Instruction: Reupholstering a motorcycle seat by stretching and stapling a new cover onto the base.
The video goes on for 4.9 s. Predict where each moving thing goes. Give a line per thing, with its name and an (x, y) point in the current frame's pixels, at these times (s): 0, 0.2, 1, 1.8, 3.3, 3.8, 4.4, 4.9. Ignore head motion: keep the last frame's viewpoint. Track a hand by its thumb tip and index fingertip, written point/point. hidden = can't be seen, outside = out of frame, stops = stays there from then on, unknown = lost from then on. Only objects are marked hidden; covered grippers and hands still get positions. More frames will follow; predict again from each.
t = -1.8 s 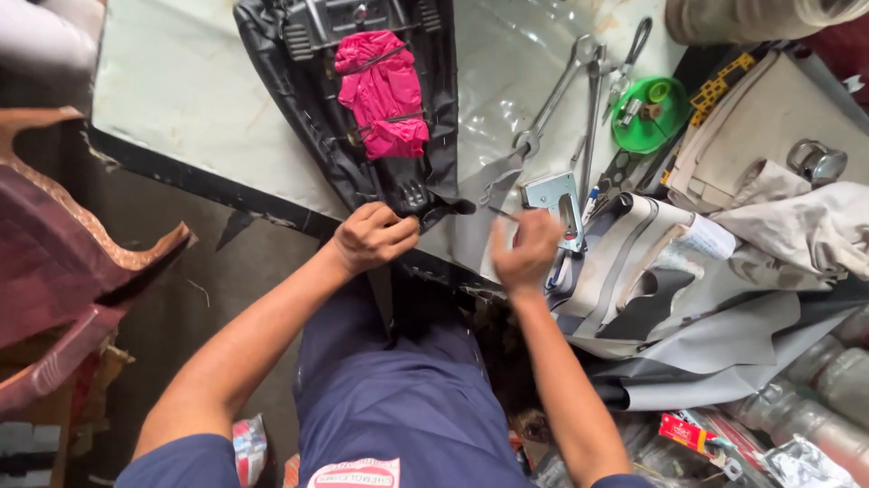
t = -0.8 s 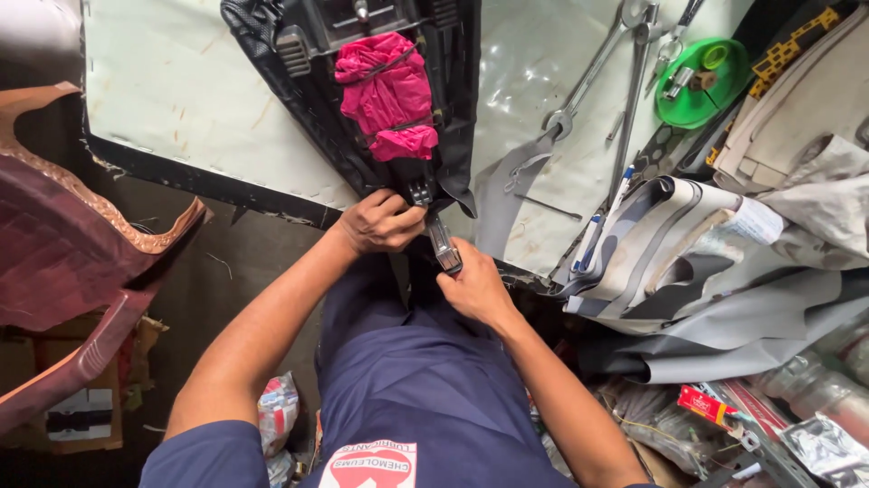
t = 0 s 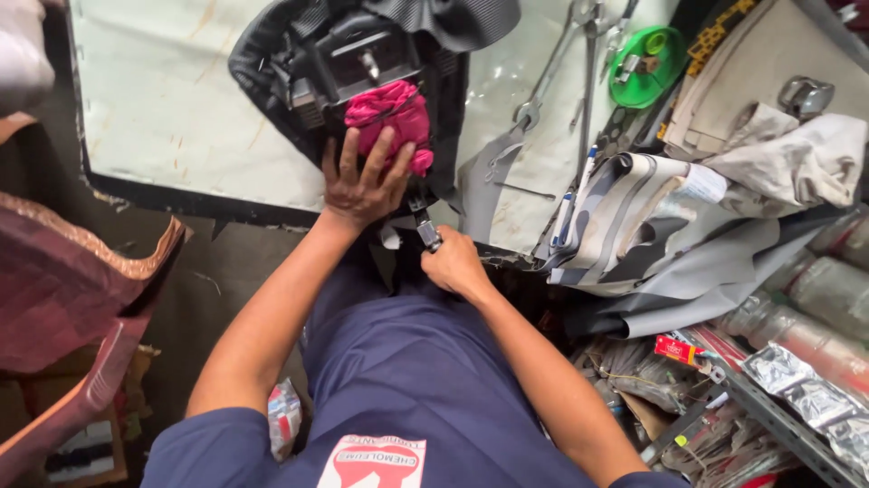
black motorcycle seat with pink cloth bundle: (364, 98) (361, 88) (372, 108) (355, 104) outside (397, 59) (446, 123) (431, 121)
metal staple gun: (426, 230) (424, 228) (437, 226) (526, 191) (631, 285) (631, 285) (561, 212) (555, 217)
left hand: (409, 165)/(411, 142) (401, 161)/(404, 137) (410, 225)/(394, 221) (401, 211)/(391, 208) (454, 60)/outside (456, 188)/(464, 137) (480, 250)/(504, 247) (468, 231)/(472, 226)
right hand: (431, 248)/(435, 237) (433, 242)/(438, 229) (439, 248)/(440, 237) (506, 216)/(531, 196) (445, 73)/(487, 9) (445, 186)/(478, 131) (532, 226)/(579, 200) (552, 246)/(561, 219)

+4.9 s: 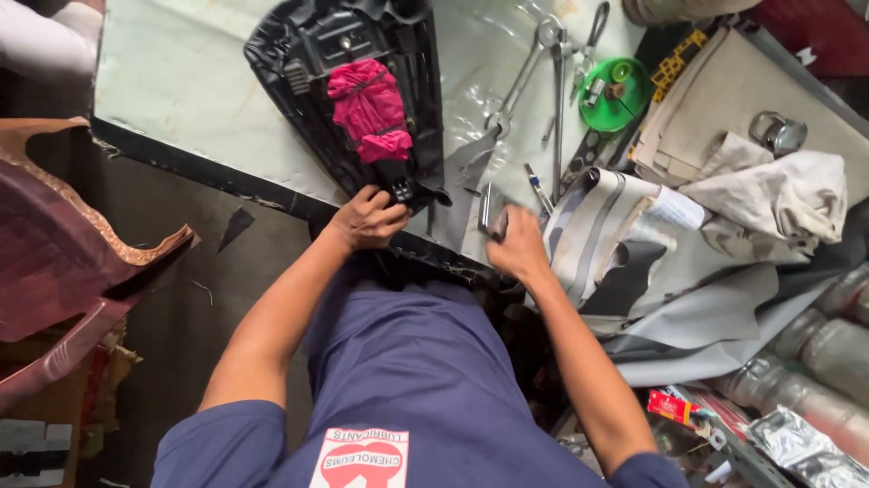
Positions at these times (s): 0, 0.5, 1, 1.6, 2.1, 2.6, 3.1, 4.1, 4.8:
black motorcycle seat with pink cloth bundle: (360, 102) (358, 99) (357, 101) (357, 104) (359, 86) (371, 108) (388, 157) (366, 200) (336, 162)
metal staple gun: (492, 211) (426, 230) (419, 230) (409, 230) (415, 237) (489, 220) (506, 232) stops
left hand: (399, 217)/(404, 212) (395, 213)/(399, 207) (384, 214)/(401, 199) (382, 189)/(389, 187) (383, 202)/(385, 187) (369, 222)/(365, 211) (332, 199)/(320, 171) (339, 119)/(337, 90) (329, 83)/(327, 105)
right hand: (492, 244)/(502, 218) (431, 256)/(431, 234) (427, 250)/(427, 237) (415, 238)/(420, 233) (416, 255)/(429, 238) (469, 234)/(500, 215) (461, 226)/(464, 234) (360, 137)/(367, 105) (331, 94)/(348, 81)

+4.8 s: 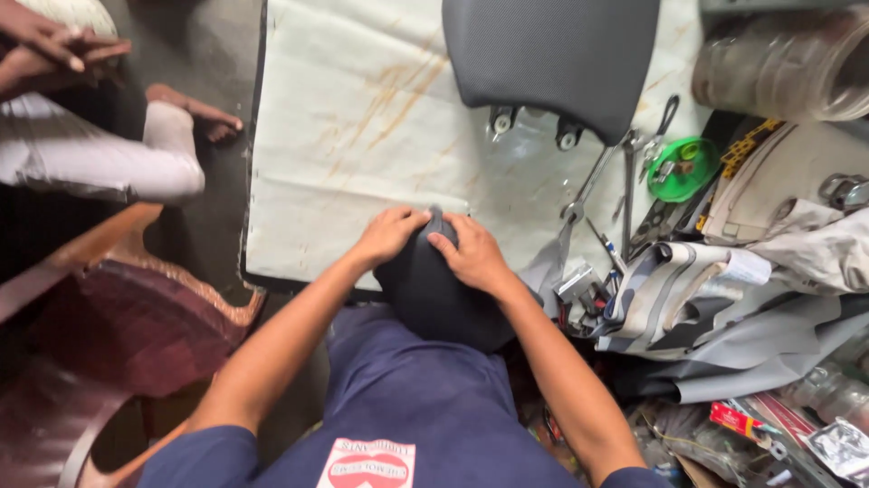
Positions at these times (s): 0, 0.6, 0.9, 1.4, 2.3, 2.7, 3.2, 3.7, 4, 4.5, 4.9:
black motorcycle seat with pink cloth bundle: (437, 287) (475, 372) (502, 407) (518, 439) (543, 473) (548, 457) (554, 451) (545, 462) (549, 459) (541, 447) (575, 462)
left hand: (425, 214)/(421, 225) (472, 347)/(468, 339) (503, 384)/(494, 381) (509, 429)/(499, 430) (560, 459)/(539, 463) (542, 439)/(538, 443) (534, 427)/(537, 427) (555, 434)/(527, 447) (561, 429)/(535, 442) (553, 418)/(532, 435) (581, 461)/(581, 431)
right hand: (433, 237)/(443, 216) (487, 351)/(477, 333) (517, 390)/(507, 377) (518, 417)/(512, 408) (550, 449)/(544, 424) (579, 445)/(561, 424) outside/(576, 462) outside/(561, 473) outside/(571, 468) outside/(564, 478) outside/(605, 467)

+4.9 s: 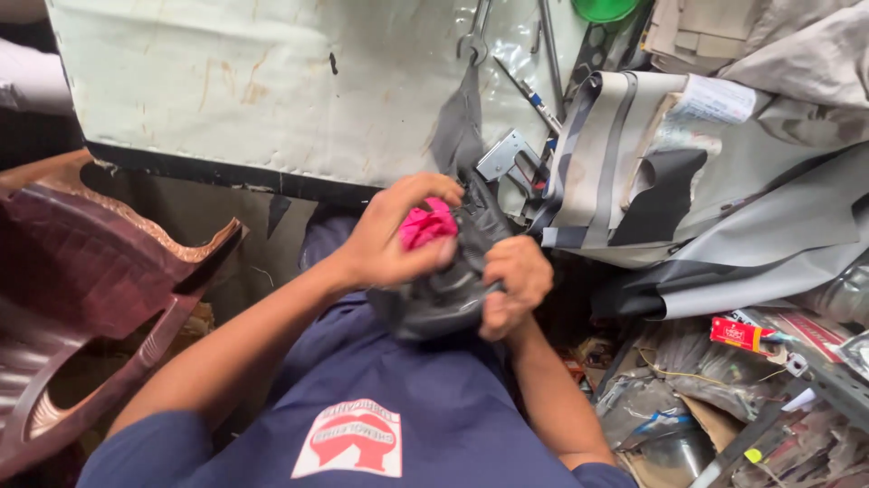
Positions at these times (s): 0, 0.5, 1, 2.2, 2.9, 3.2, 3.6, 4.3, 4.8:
black motorcycle seat with pink cloth bundle: (437, 264) (332, 233) (275, 162) (281, 159) (284, 154) (278, 128) (283, 133) (285, 131) (294, 132)
metal staple gun: (511, 160) (511, 160) (511, 160) (403, 146) (417, 163) (428, 160) (411, 146) (430, 127) (428, 134)
left hand: (447, 263)/(448, 225) (417, 319)/(424, 202) (382, 204)/(373, 112) (380, 164)/(376, 133) (376, 182)/(378, 161) (368, 186)/(377, 161) (374, 184)/(381, 162) (369, 170)/(368, 157) (377, 168)/(374, 158)
right hand: (486, 293)/(490, 277) (473, 194)/(443, 198) (394, 81)/(378, 37) (429, 164)/(422, 141) (423, 153)/(433, 151) (438, 169)/(440, 155) (422, 165)/(425, 138) (434, 129)/(431, 114) (418, 122)/(427, 113)

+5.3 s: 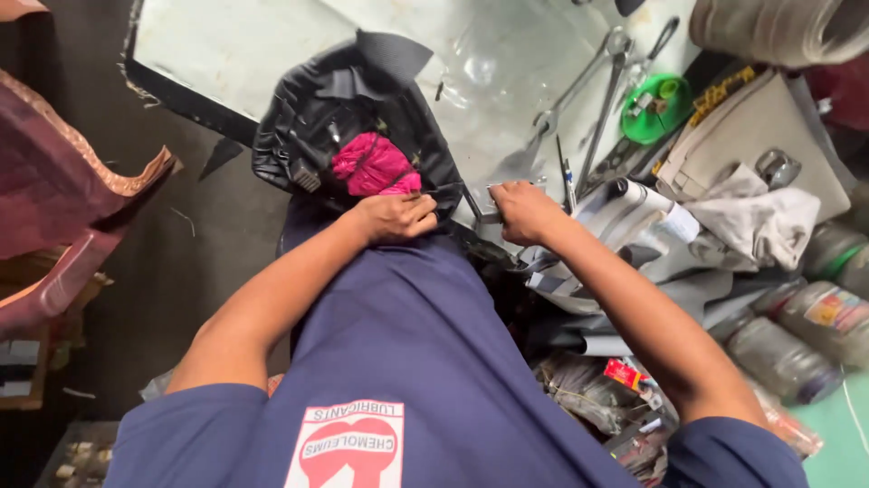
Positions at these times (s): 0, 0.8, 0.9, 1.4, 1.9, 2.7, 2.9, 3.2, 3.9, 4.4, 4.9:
black motorcycle seat with pink cloth bundle: (356, 138) (357, 128) (354, 143) (418, 197) (459, 337) (438, 216) (459, 220) (459, 193) (465, 166) (473, 169) (427, 143)
metal staple gun: (500, 199) (499, 187) (510, 183) (532, 170) stops
left hand: (421, 224)/(421, 219) (407, 235)/(419, 226) (400, 243)/(413, 235) (432, 269)/(442, 263) (511, 317)/(497, 305) (556, 162)/(545, 147) (539, 141)/(521, 129) (518, 102)/(502, 87) (515, 102)/(505, 81) (518, 44)/(489, 51) (478, 13)/(452, 22)
right hand: (504, 226)/(496, 204) (510, 222)/(502, 192) (515, 226)/(518, 188) (438, 273)/(479, 254) (500, 354)/(527, 323) (540, 253)/(530, 255) (555, 240)/(540, 244) (565, 204)/(548, 200) (563, 190)/(556, 176) (524, 195)/(565, 174) (494, 159)/(518, 146)

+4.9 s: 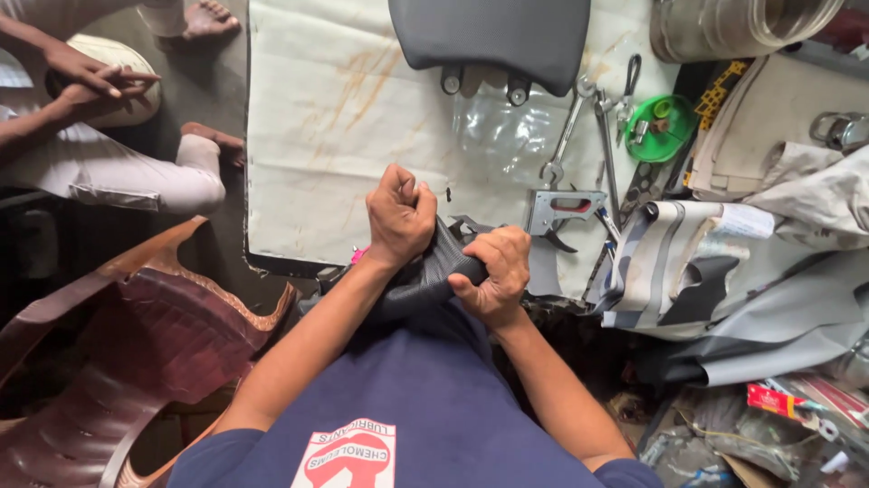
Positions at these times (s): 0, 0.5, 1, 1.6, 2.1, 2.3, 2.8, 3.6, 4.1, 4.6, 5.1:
black motorcycle seat with pink cloth bundle: (414, 274) (385, 265) (399, 271) (429, 297) (423, 289) (424, 289) (412, 259) (398, 241) stops
metal staple gun: (562, 210) (562, 210) (562, 210) (562, 210) (562, 210) (562, 210) (562, 210) (501, 285) (482, 278) (489, 290) (480, 287)
left hand: (423, 182)/(407, 197) (430, 185)/(422, 188) (472, 208)/(462, 192) (483, 286)/(484, 282) (493, 273)/(487, 268) (489, 282)/(488, 277) (466, 293)/(466, 294) (463, 284)/(461, 279) (462, 282)/(460, 275) (456, 275)/(457, 275) (471, 271)/(474, 259)
right hand: (445, 275)/(470, 252) (442, 255)/(443, 243) (469, 278)/(479, 272) (512, 290)/(509, 274) (504, 275)/(509, 270) (500, 284)/(507, 280) (515, 281)/(522, 266) (506, 300)/(503, 286) (491, 294)/(496, 282) (501, 310)/(496, 293) (487, 301)/(493, 289)

